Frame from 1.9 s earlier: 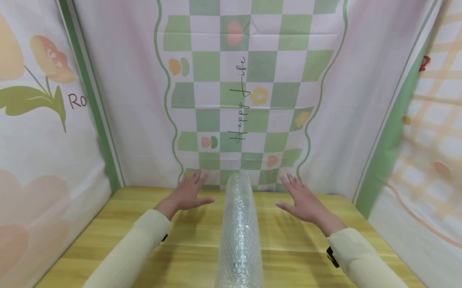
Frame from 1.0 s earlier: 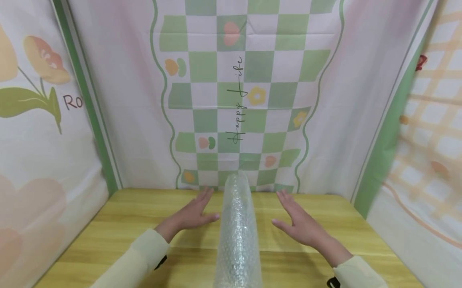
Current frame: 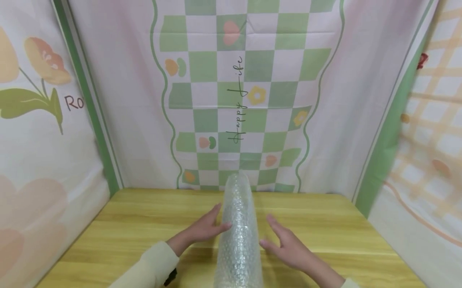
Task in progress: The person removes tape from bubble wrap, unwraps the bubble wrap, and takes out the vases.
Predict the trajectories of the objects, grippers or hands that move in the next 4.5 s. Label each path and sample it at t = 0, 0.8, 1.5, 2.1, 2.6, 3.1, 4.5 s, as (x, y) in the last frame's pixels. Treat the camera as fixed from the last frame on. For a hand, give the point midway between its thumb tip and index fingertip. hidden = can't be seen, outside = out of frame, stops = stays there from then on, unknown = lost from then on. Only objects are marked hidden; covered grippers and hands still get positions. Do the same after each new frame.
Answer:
right hand: (274, 227) (262, 240) (258, 242) (257, 243) (257, 243) (258, 242) (258, 239)

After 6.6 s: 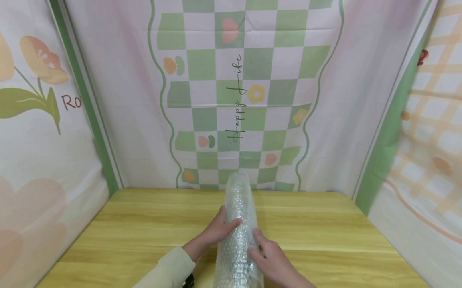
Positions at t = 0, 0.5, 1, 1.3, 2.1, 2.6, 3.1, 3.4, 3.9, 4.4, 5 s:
right hand: (260, 236) (262, 236) (261, 236) (262, 231) (260, 217) (256, 216) (258, 218) stops

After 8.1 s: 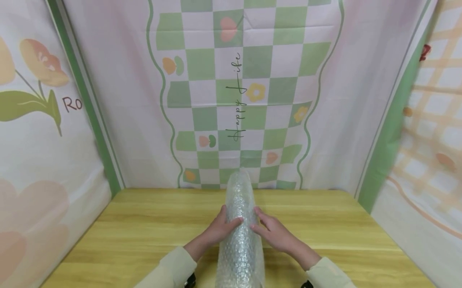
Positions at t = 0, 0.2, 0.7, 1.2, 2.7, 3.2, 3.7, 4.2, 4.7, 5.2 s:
right hand: (263, 215) (263, 212) (263, 205) (260, 200) stops

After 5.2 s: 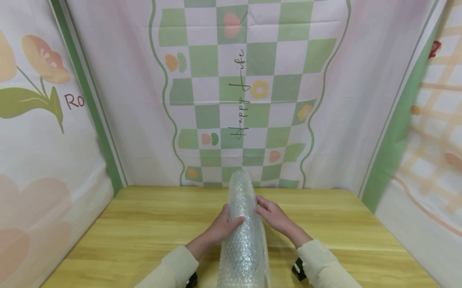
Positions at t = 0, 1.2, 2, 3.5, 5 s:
right hand: (265, 200) (265, 191) (260, 190) (261, 192) (265, 193)

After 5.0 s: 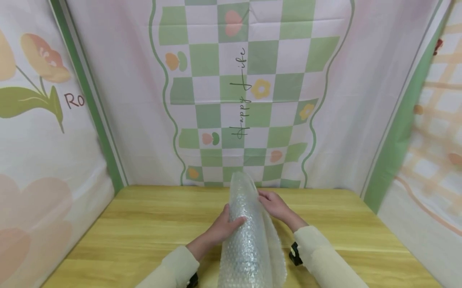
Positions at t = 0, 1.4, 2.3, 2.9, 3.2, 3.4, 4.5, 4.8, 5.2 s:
right hand: (267, 193) (285, 207) (291, 222) (293, 227) (293, 227) (292, 227) (281, 229) (281, 232) (280, 232)

